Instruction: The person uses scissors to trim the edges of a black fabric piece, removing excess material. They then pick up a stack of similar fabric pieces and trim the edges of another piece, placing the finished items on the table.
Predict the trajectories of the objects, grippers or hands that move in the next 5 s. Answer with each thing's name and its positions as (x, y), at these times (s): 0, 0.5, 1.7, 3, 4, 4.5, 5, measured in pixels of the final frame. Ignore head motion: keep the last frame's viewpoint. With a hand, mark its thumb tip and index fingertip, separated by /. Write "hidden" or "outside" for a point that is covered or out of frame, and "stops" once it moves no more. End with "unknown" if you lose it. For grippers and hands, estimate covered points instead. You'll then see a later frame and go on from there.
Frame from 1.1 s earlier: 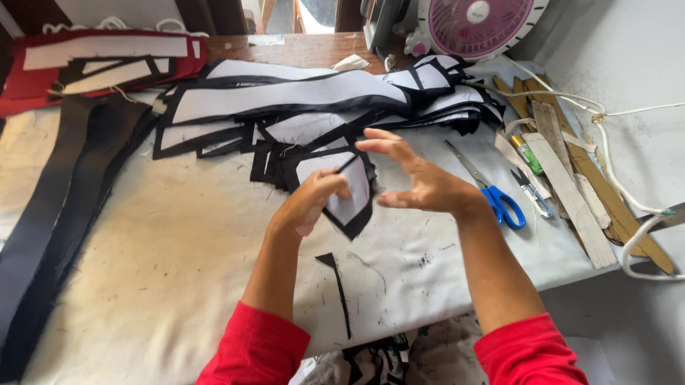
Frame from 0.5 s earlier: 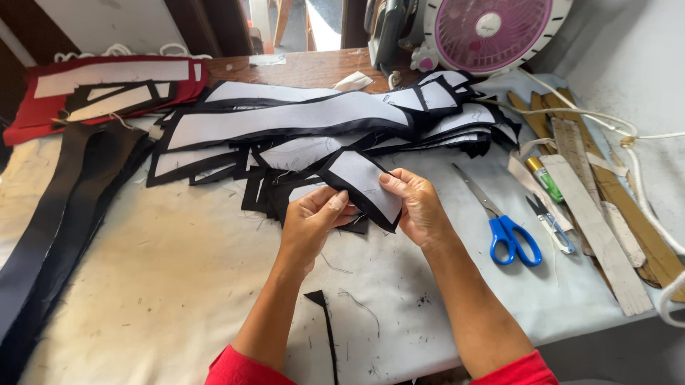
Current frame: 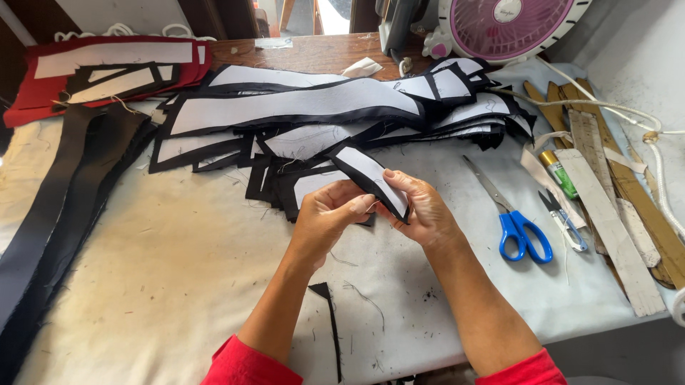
small black fabric piece with white interfacing: (371, 183) (372, 182) (350, 193) (363, 204) (379, 218) (368, 211) (391, 206)
left hand: (374, 197)/(373, 186) (377, 199)/(377, 187) (320, 184)/(311, 171) (368, 191)/(366, 189) (382, 216)/(376, 208) (363, 193)/(353, 188) (383, 206)/(377, 194)
right hand: (383, 170)/(387, 180) (384, 172)/(388, 180) (369, 185)/(374, 188) (386, 178)/(388, 173) (386, 184)/(383, 193) (371, 215)/(375, 190) (396, 194)/(396, 188)

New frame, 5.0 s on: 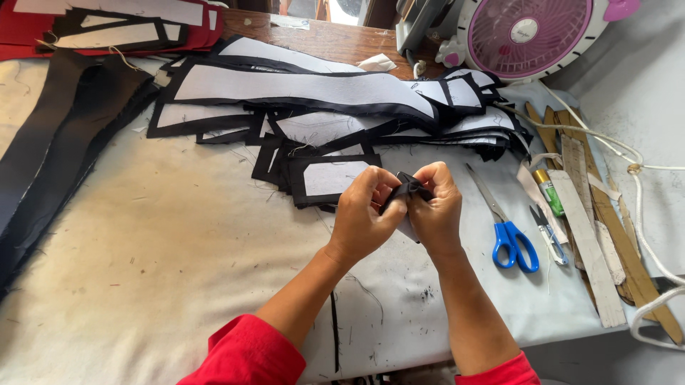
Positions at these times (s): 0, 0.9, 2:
small black fabric piece with white interfacing: (406, 201) (384, 188) (367, 205)
left hand: (399, 200)/(396, 187) (374, 177)/(359, 162) (379, 192)/(375, 187)
right hand: (409, 190)/(412, 184) (383, 206)/(397, 210) (422, 182)/(411, 186)

